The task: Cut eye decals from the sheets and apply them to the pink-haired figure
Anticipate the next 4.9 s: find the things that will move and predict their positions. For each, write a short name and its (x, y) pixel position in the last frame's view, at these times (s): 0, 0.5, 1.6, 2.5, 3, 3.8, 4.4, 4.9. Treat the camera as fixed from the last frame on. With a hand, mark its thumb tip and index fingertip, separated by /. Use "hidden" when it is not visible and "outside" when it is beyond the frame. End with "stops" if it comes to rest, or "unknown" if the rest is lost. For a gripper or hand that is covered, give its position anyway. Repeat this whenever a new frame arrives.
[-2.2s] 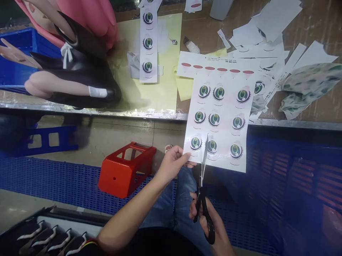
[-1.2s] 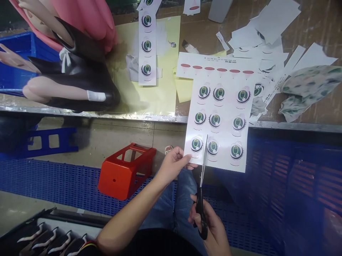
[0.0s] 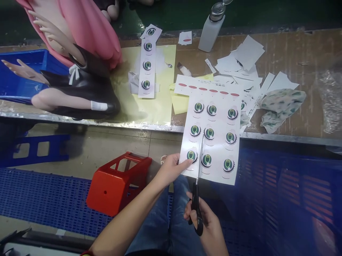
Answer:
black-handled scissors: (196, 186) (195, 185) (206, 199) (212, 183) (209, 179) (207, 160) (204, 146) (192, 124)
eye decal sheet: (212, 130) (209, 129) (217, 136) (217, 142) (215, 140) (214, 136) (213, 126) (199, 108)
left hand: (196, 159)/(194, 162) (196, 161)/(194, 164) (206, 148)/(201, 152) (207, 153)/(202, 158) (207, 152)/(202, 157) (204, 151)/(200, 156) (202, 143)/(198, 153) (184, 124)/(183, 131)
right hand: (189, 208)/(185, 193) (190, 205)/(184, 192) (199, 196)/(190, 195) (208, 186)/(194, 174) (203, 183)/(191, 171) (204, 169)/(193, 163) (200, 154)/(191, 150) (184, 129)/(181, 129)

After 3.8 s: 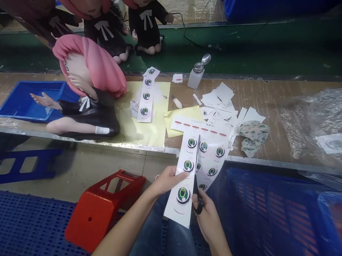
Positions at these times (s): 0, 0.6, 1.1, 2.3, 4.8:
black-handled scissors: (196, 183) (193, 169) (182, 149) hidden hidden
eye decal sheet: (201, 161) (199, 152) (188, 135) (179, 140) (184, 145)
left hand: (192, 174)/(190, 178) (189, 168)/(187, 176) (175, 148)/(175, 155) (175, 174)/(177, 175) (189, 175)/(186, 178)
right hand: (192, 192)/(184, 185) (189, 178)/(182, 172) (175, 154)/(174, 152) unknown

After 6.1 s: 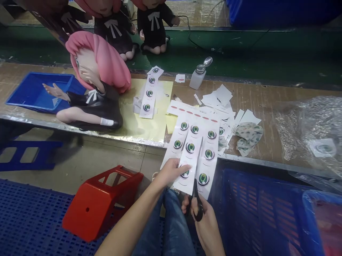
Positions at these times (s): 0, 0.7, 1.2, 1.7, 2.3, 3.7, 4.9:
black-handled scissors: (196, 187) (194, 186) (197, 166) (196, 163) (200, 157) (216, 143) (226, 125)
eye decal sheet: (192, 146) (189, 141) (189, 141) (188, 140) (192, 140) (192, 134) (197, 130)
left hand: (193, 164)/(189, 169) (190, 163)/(188, 169) (189, 161)/(187, 166) (190, 160)/(187, 165) (192, 160)/(187, 166) (190, 137)/(187, 148) (188, 137)/(183, 145)
right hand: (190, 196)/(183, 201) (187, 186)/(183, 193) (197, 172)/(186, 174) (193, 167)/(185, 164) (194, 156)/(186, 155) (241, 147)/(221, 160) (243, 124)/(232, 137)

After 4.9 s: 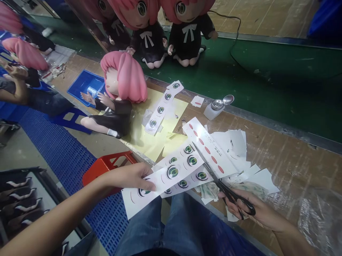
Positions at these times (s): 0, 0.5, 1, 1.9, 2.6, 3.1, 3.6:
black-handled scissors: (218, 181) (222, 184) (214, 181) (153, 157) (172, 95) (176, 95) (204, 167)
eye decal sheet: (193, 164) (184, 168) stops
strip of three eye decals: hidden (163, 176) (145, 209) (109, 155) (153, 113) stops
left hand: (157, 192)/(154, 192) (157, 189)/(161, 175) (122, 231)/(140, 224) (121, 132)/(123, 138) (137, 148)/(140, 143) (141, 144)/(141, 140) (142, 138)/(141, 134)
right hand: (234, 197)/(219, 198) (248, 210)/(222, 199) (181, 192)/(191, 181) (118, 149)/(152, 142) (163, 100)/(166, 102) (164, 104)/(169, 104) (180, 164)/(197, 166)

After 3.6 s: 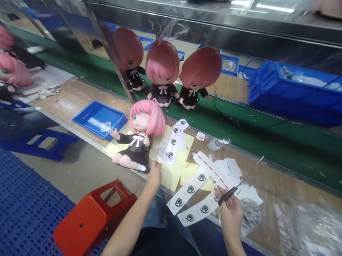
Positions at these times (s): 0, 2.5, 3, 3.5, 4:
eye decal sheet: (202, 190) outside (25, 114) (49, 86) outside
left hand: (164, 168)/(161, 163) outside outside outside outside

